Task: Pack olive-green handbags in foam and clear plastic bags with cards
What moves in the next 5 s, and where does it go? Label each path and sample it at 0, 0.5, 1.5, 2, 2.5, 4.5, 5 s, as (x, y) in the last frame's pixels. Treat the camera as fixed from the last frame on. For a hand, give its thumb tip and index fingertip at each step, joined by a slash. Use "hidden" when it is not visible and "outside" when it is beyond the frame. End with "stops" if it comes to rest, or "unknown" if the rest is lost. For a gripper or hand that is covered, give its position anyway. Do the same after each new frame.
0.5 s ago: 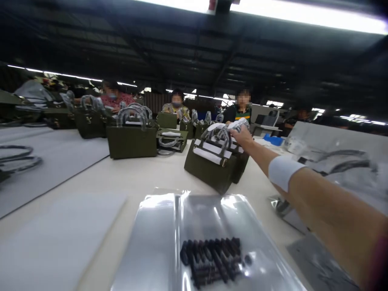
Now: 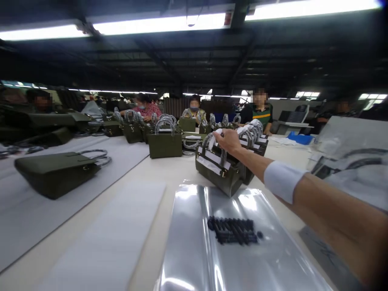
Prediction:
olive-green handbag: (217, 170) outside hidden hidden hidden hidden hidden
white foam sheet: (112, 238) (112, 238) outside (137, 284) outside (158, 228) (158, 231)

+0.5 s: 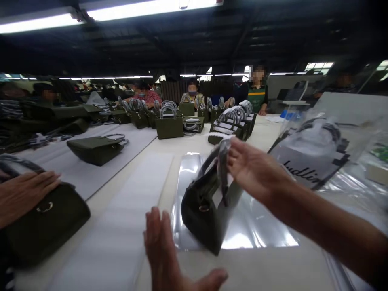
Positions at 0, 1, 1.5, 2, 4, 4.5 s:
olive-green handbag: (209, 206) hidden hidden (222, 267) (176, 235) (176, 235)
white foam sheet: (121, 222) (112, 243) (159, 225) outside (159, 175) (167, 184)

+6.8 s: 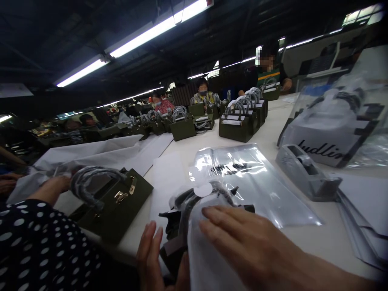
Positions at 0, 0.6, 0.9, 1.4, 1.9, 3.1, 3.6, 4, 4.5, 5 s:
olive-green handbag: (194, 241) (203, 240) (211, 237) (211, 237) (216, 232) (202, 223) (243, 220) stops
white foam sheet: (215, 251) (229, 244) (218, 247) (216, 245) (228, 250) (223, 246) (230, 180) (259, 245) (250, 239) (259, 205)
left hand: (178, 250)/(161, 228) (180, 221)/(166, 200) (177, 217)/(169, 199) (175, 213)/(175, 198) (213, 206)/(203, 193) outside/(187, 279) (195, 264)/(200, 261) (226, 225)/(223, 232) (250, 197)/(239, 167) (279, 229)/(290, 225)
right hand: (219, 262)/(207, 234) outside/(223, 287) outside/(210, 290) outside/(205, 281) outside/(223, 281) (218, 199)/(212, 185) (234, 176)/(228, 169) unknown

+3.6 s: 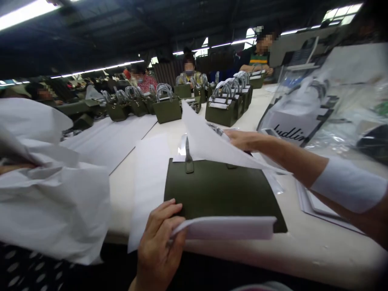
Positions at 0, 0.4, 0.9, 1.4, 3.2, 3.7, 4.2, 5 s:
white foam sheet: (215, 154) (236, 207) (229, 204) (238, 176) hidden hidden (227, 180) (220, 183)
piece of clear tape: hidden hidden hidden hidden (289, 143) (302, 156) (296, 157) (258, 201)
left hand: (180, 227)/(185, 224) (209, 195)/(206, 201) (231, 169)/(224, 142) (253, 193)/(261, 189) unknown

